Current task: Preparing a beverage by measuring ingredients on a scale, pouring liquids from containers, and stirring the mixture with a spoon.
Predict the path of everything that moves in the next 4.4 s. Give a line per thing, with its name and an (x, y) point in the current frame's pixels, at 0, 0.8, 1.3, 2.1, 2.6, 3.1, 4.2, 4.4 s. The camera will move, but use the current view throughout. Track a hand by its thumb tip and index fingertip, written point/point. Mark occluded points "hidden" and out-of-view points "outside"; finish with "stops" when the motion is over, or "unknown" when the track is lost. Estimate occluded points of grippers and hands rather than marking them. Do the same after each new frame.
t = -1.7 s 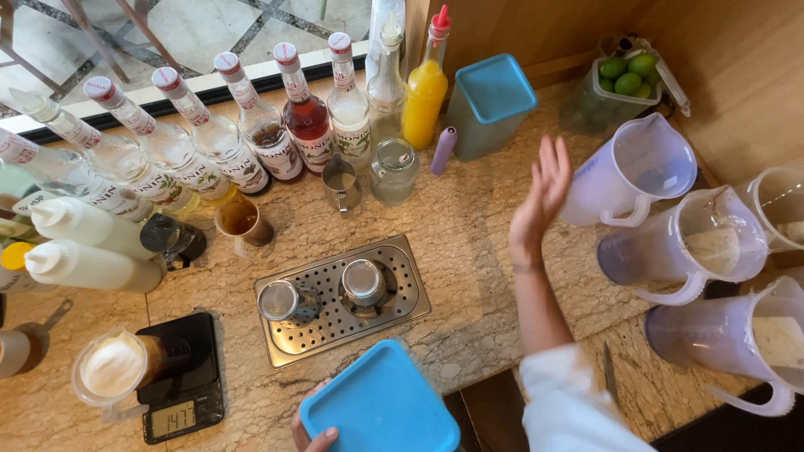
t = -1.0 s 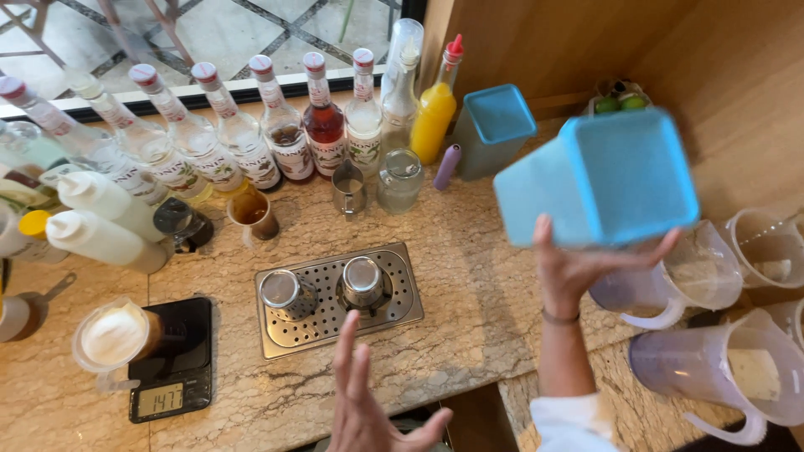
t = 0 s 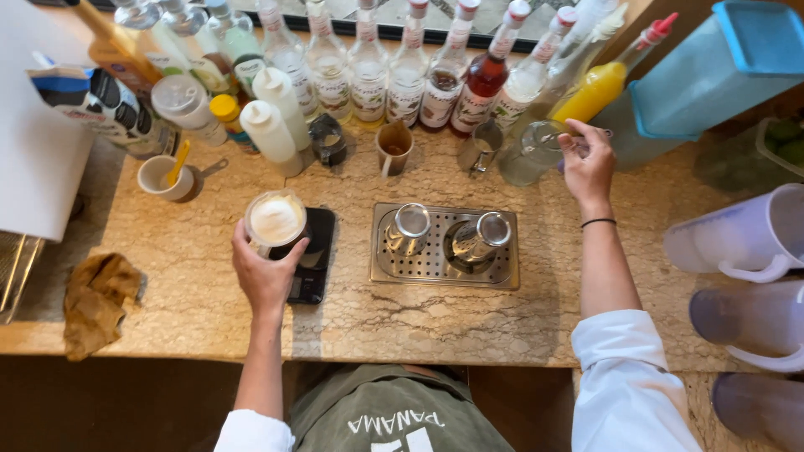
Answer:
small clear measuring cup with handle: (276, 222) (283, 218) (358, 311) (375, 336) stops
long twisted metal bar spoon: (572, 138) (585, 155) (614, 279) (438, 389) (368, 378) (371, 354) (382, 336) (379, 350)
left hand: (309, 243)/(242, 219) (309, 232)/(242, 194) (372, 336)/(333, 274) (364, 369)/(342, 337) (351, 367)/(347, 350) (355, 369)/(351, 355) (358, 368)/(356, 360) (359, 368)/(356, 363)
right hand: (555, 134)/(568, 121) (631, 158)/(620, 162) (699, 330)/(685, 312) (484, 411)/(489, 397) (368, 371)/(372, 374) (373, 348)/(373, 353) (382, 329)/(378, 333) (377, 334)/(375, 340)

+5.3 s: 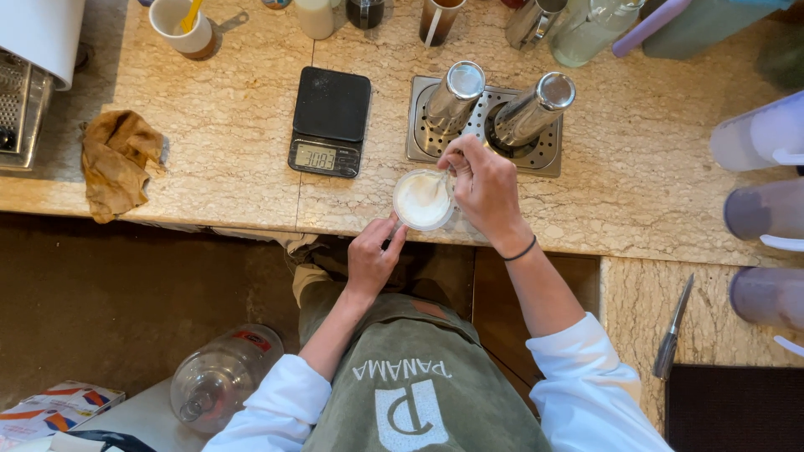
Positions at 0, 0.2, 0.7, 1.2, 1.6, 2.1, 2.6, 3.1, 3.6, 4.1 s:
long twisted metal bar spoon: (443, 176) (437, 191) (439, 183) (443, 172) (433, 197) (436, 180) (442, 174) (417, 191) (425, 173) (416, 183)
left hand: (407, 228)/(403, 225) (406, 228)/(402, 225) (406, 228)/(403, 223) (406, 227)/(399, 224) (396, 219)/(398, 230) stops
right hand: (443, 163)/(434, 176) (433, 171)/(433, 185) (438, 166)/(431, 179) (443, 154)/(439, 167) (436, 169)/(433, 181) (448, 160)/(442, 171) (453, 152)/(445, 165) (431, 171)/(420, 186) (433, 155)/(430, 171) (434, 161)/(427, 173)

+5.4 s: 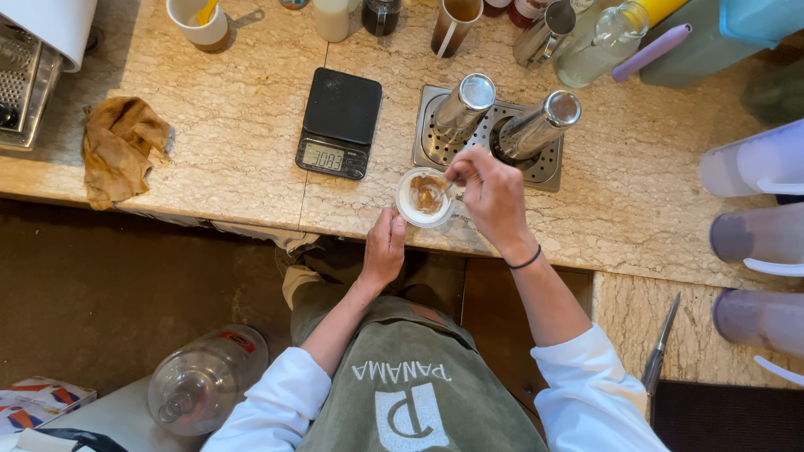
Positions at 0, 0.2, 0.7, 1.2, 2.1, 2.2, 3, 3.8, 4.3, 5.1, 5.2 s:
small clear measuring cup with handle: (426, 197) (426, 197) (423, 199) (423, 195) (423, 192) (424, 192) (423, 191) (415, 180) stops
long twisted metal bar spoon: (450, 183) (445, 180) (454, 176) (445, 183) (432, 208) (446, 205) (452, 171) (430, 175) (452, 130) stops
brown cleaning cloth: (123, 149) (123, 149) (123, 149) (123, 149) (123, 149) (123, 149) (123, 149) (123, 149) (123, 149) (160, 153) (232, 202)
left hand: (399, 217)/(400, 227) (399, 218)/(401, 228) (396, 216)/(399, 227) (396, 216)/(399, 227) (398, 212)/(400, 222) (399, 213)/(400, 222) (399, 213)/(400, 222) (394, 201)/(396, 208) (393, 192)/(395, 199) (174, 185)/(173, 184) (208, 202)/(208, 203)
right hand: (451, 160)/(445, 177) (466, 155)/(453, 169) (471, 152)/(461, 164) (449, 164)/(445, 176) (438, 191)/(436, 203) (451, 187)/(450, 198) (465, 156)/(461, 169) (443, 143)/(438, 154) (417, 189)/(476, 153) (523, 198)/(545, 188) (521, 210)/(552, 199)

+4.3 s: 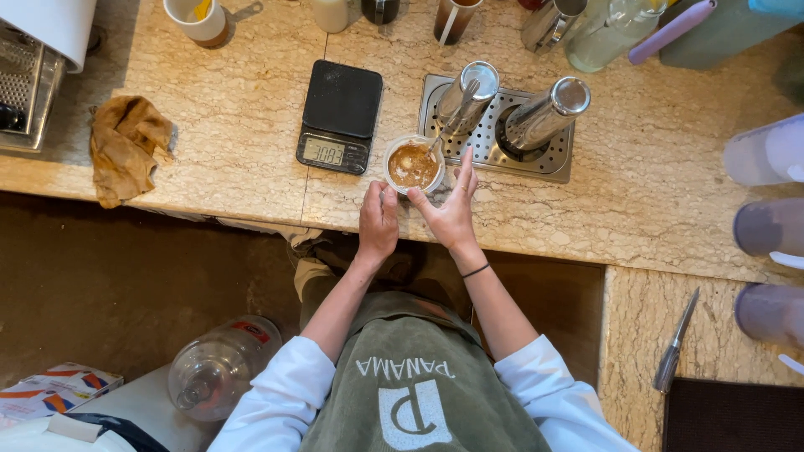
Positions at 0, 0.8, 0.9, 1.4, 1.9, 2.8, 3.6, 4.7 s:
long twisted metal bar spoon: (452, 121) (452, 121) (452, 121) (452, 121) (452, 121) (452, 121) (417, 168) (428, 154)
brown cleaning cloth: (128, 147) (159, 153) (229, 201) (503, 238) (478, 146) (470, 182) (455, 196) (455, 196)
left hand: (390, 188)/(393, 195) (176, 184)/(174, 183) (207, 202)/(208, 202) (487, 262)/(483, 250) (391, 207)/(366, 182) (394, 194)/(391, 196) stops
right hand: (414, 186)/(475, 147) (526, 193)/(549, 181) (524, 204)/(557, 193) (468, 233)/(484, 219) (444, 182)/(455, 156) (460, 197)/(463, 169) (423, 146)/(416, 156) (429, 118)/(425, 133)

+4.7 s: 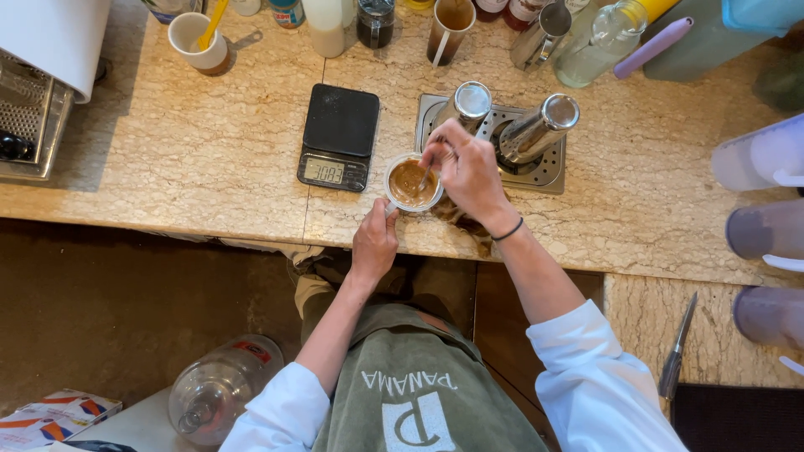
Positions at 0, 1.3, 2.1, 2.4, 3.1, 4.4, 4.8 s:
long twisted metal bar spoon: (428, 172) (484, 161) (447, 181) (467, 174) (459, 175) (420, 145) (421, 160)
left hand: (397, 213)/(395, 213) (397, 213)/(394, 214) (397, 213)/(395, 213) (397, 213)/(395, 213) (396, 214)/(395, 214) (380, 187)/(379, 184) (376, 184)/(376, 181)
right hand: (428, 138)/(425, 153) (521, 147)/(520, 149) (463, 176)/(457, 177) (484, 169)/(478, 170) (475, 176)/(468, 184) (442, 137)/(435, 143) (419, 145)/(418, 154)

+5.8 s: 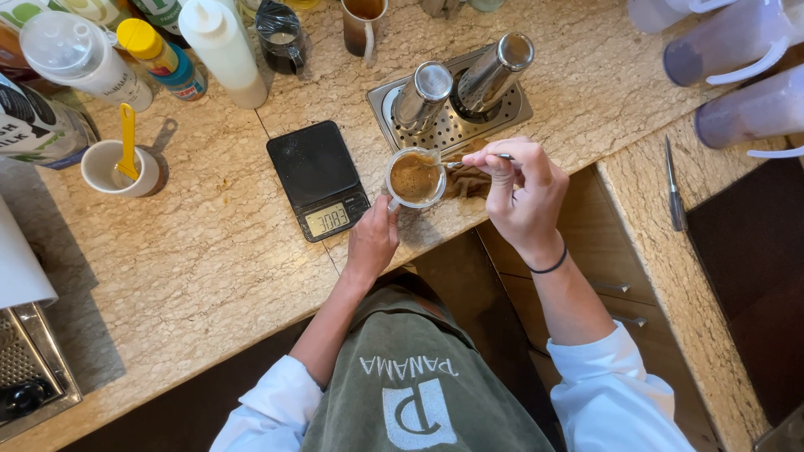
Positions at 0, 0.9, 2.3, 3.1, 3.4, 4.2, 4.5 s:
long twisted metal bar spoon: (467, 162) (483, 182) (444, 169) (450, 154) (442, 163) (458, 166) (465, 155)
right hand: (491, 153)/(488, 155) (520, 168)/(515, 167) (458, 154)/(450, 162) (462, 146)/(456, 155) (462, 142)/(456, 152) (496, 138)/(492, 147) (512, 142)/(511, 145)

